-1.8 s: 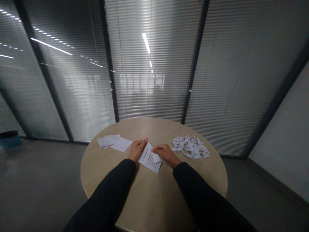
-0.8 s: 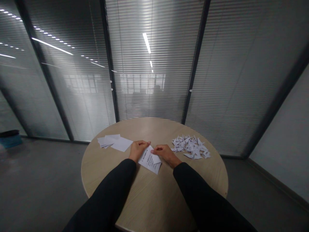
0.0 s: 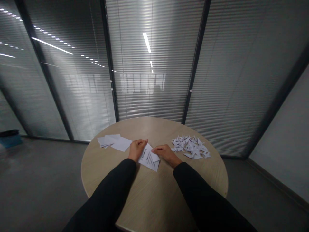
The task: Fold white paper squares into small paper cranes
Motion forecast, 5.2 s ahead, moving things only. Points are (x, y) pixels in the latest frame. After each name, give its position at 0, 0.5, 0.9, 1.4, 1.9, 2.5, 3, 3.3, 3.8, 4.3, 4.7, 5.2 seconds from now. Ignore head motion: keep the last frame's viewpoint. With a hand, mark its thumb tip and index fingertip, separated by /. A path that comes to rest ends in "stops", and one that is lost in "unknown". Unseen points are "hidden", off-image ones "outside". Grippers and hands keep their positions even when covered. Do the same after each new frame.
white paper square with printed text: (150, 158) (150, 158) (150, 158) (151, 158) (151, 159) (151, 159) (148, 155) (145, 152) (149, 149) (149, 148) (151, 150) (149, 144)
left hand: (149, 140)/(146, 148) (149, 139)/(145, 148) (148, 139)/(145, 148) (155, 148)/(151, 144) (151, 142)/(151, 146) (152, 143)/(151, 147) (149, 141)/(147, 142) (144, 138)/(143, 140) (144, 137)/(144, 140) (143, 137)/(144, 138) (150, 144)/(151, 143) (146, 141)/(147, 140)
right hand: (152, 150)/(151, 154) (151, 151)/(151, 153) (151, 151)/(151, 153) (152, 150)/(152, 153) (152, 151)/(152, 154) (153, 151)/(153, 155) (152, 149)/(152, 153) (153, 149)/(152, 151) (157, 144)/(156, 147) (156, 146)/(156, 147) (157, 145)/(156, 145) (152, 154)/(146, 146)

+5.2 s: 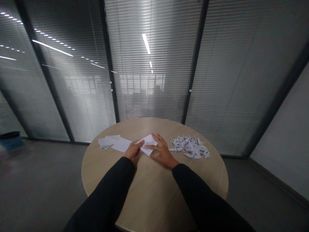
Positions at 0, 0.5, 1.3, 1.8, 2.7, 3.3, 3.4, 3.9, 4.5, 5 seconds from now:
white paper square with printed text: (148, 144) (149, 142) (151, 143) (151, 145) (151, 147) (151, 148) (151, 148) (151, 148) (152, 150) (152, 152)
left hand: (146, 141)/(147, 141) (145, 141)/(148, 141) (151, 145)/(153, 141) (151, 145)/(149, 143) (151, 145)/(146, 136) (151, 145)/(146, 135) (151, 145)/(146, 135) (150, 144)/(145, 135) (151, 146)/(147, 136) (151, 147)/(148, 136)
right hand: (151, 154)/(146, 146) (151, 150)/(150, 148) (155, 146)/(158, 146) (153, 148)/(157, 139) (154, 146)/(153, 147) (153, 149)/(152, 149) (153, 150)/(152, 149) (152, 153)/(151, 149) (153, 150)/(152, 151) (152, 152)/(152, 153)

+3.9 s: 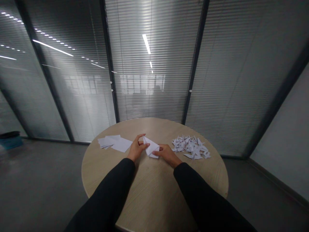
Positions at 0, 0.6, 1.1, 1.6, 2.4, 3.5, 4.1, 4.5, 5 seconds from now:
white paper square with printed text: (152, 148) (152, 150) (153, 152) stops
left hand: (151, 144)/(145, 135) (151, 146)/(148, 136) (151, 147)/(148, 136) (151, 144)/(150, 146) (148, 140)/(149, 143) (145, 138)/(146, 142) (146, 139)/(144, 146) stops
right hand: (152, 153)/(151, 149) (153, 150)/(152, 151) (152, 152)/(152, 153) (152, 155)/(153, 156) (150, 157)/(151, 158) (150, 158)/(150, 158) stops

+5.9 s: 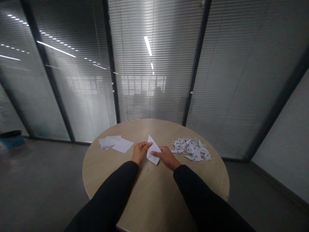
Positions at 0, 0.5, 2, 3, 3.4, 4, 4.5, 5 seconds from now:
white paper square with printed text: (154, 151) (155, 149) (157, 154) (158, 153) stops
left hand: (152, 143)/(149, 151) (153, 143)/(153, 151) (158, 151)/(157, 156) (157, 147)/(157, 153) (156, 148)/(155, 154) (156, 149)/(156, 155) (156, 148)/(155, 155) (156, 149)/(154, 157)
right hand: (151, 153)/(151, 154) (153, 150)/(152, 151) (156, 146)/(155, 149) (158, 145)/(159, 149) (157, 146)/(155, 145) (159, 144)/(159, 146) (159, 143)/(160, 146) (161, 142)/(162, 146)

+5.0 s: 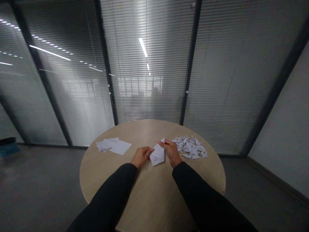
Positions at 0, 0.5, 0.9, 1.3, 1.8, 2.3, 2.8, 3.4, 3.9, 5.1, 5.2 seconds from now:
white paper square with printed text: (157, 154) (158, 155) (158, 155) (159, 158) (156, 159) (157, 154) (156, 154) (154, 153) (153, 155) (147, 151) (147, 151)
left hand: (154, 149)/(152, 157) (154, 149)/(153, 157) (154, 150)/(153, 158) (157, 152)/(157, 156) (156, 151)/(155, 158) (157, 162)/(158, 145) (157, 158)/(158, 144) (154, 150)/(155, 144) (152, 148)/(155, 147) (143, 139)/(146, 142) (142, 139)/(146, 142)
right hand: (158, 142)/(159, 146) (162, 139)/(159, 141) (163, 138)/(159, 141) (162, 141)/(157, 144) (161, 140)/(158, 144) (164, 139)/(161, 142) (164, 139)/(161, 141) (163, 139)/(159, 142) (154, 149)/(157, 139) (156, 148)/(149, 144) (155, 149)/(148, 145)

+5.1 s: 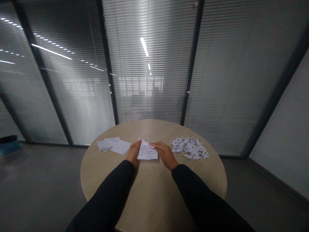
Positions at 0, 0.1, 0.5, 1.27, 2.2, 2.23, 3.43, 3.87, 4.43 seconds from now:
white paper square with printed text: (147, 151) (147, 151) (147, 151) (149, 155) (149, 156) stops
left hand: (143, 139)/(147, 142) (142, 139)/(146, 142) (145, 140)/(146, 142) (151, 146)/(149, 145) (146, 141)/(148, 143) (146, 141)/(148, 143) (149, 144)/(149, 147) (147, 141)/(148, 147) unknown
right hand: (156, 148)/(149, 144) (155, 149)/(148, 145) (154, 150)/(146, 146) (151, 150)/(151, 153) (151, 152)/(152, 154) stops

